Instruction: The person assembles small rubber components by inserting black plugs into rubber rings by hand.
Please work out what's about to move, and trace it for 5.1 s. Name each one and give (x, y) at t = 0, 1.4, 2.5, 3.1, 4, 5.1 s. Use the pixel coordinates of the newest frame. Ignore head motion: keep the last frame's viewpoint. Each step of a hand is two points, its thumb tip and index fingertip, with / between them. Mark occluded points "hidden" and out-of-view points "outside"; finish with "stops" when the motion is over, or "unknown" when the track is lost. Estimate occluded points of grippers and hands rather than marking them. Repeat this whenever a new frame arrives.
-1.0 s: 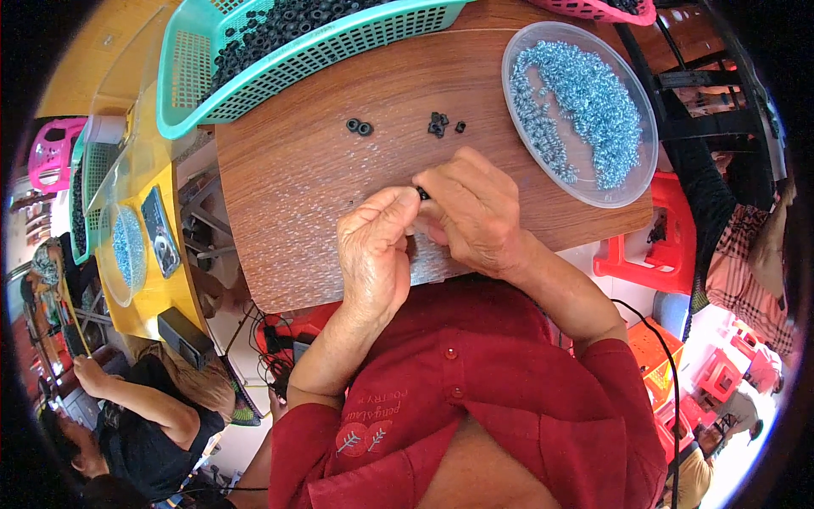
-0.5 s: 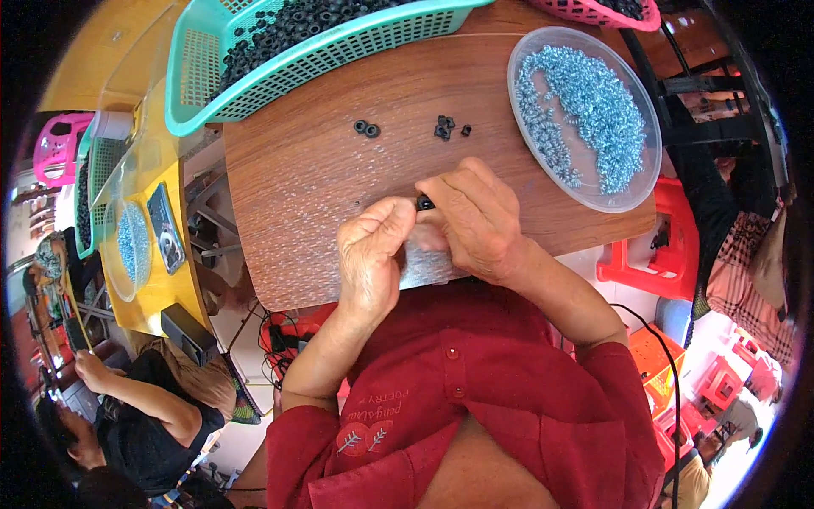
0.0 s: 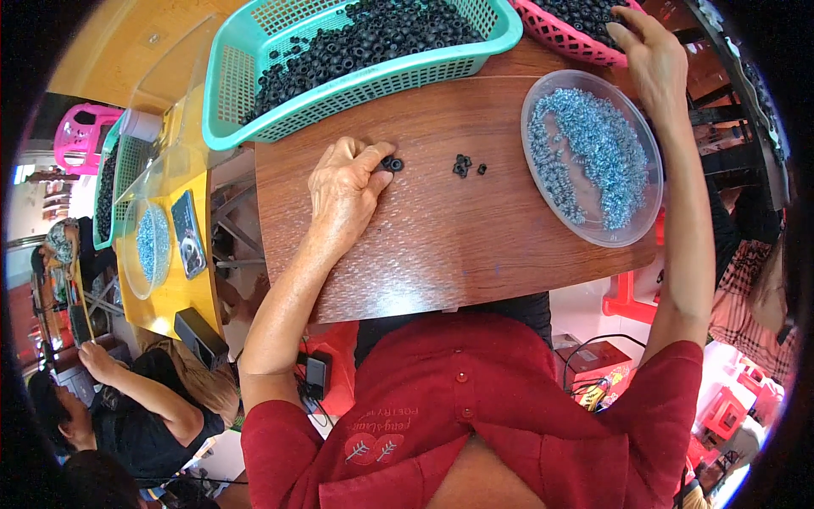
black rubber ring: (387, 163) hidden (440, 225) (457, 232) (472, 232) (440, 223)
tiny translucent blue insert: hidden hidden hidden hidden (476, 243) (439, 222)
left hand: (384, 180)/(387, 152) (436, 224)/(444, 220) (430, 229)/(434, 217) (447, 236)/(451, 223) (464, 237)/(468, 219) (433, 229)/(435, 212)
right hand: (612, 31)/(619, 18) (458, 234)/(460, 222) (597, 188)/(596, 176) (591, 186)/(598, 185) (489, 249)/(490, 246) (478, 188)/(480, 181)

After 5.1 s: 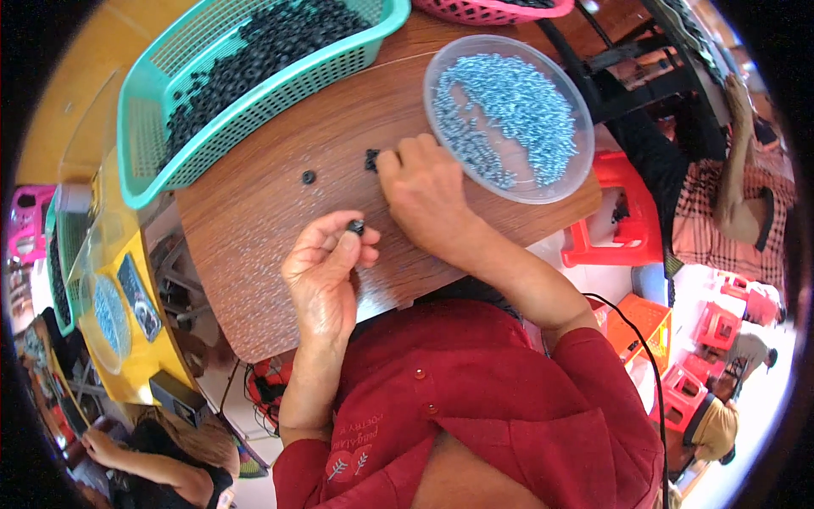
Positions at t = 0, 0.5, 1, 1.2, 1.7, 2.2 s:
black rubber ring: (356, 228) (363, 226) (362, 222) (367, 223) (379, 232) (378, 232)
left hand: (353, 234)/(353, 217) (358, 231)/(360, 215) (357, 230)/(360, 213) (362, 231)/(365, 212) (374, 240)/(373, 219) (374, 240)/(375, 220)
right hand: (394, 179)/(394, 171) (400, 183)/(402, 165) (399, 199)/(399, 194) (392, 215)/(389, 212) (395, 225)/(387, 219) (402, 234)/(395, 222)

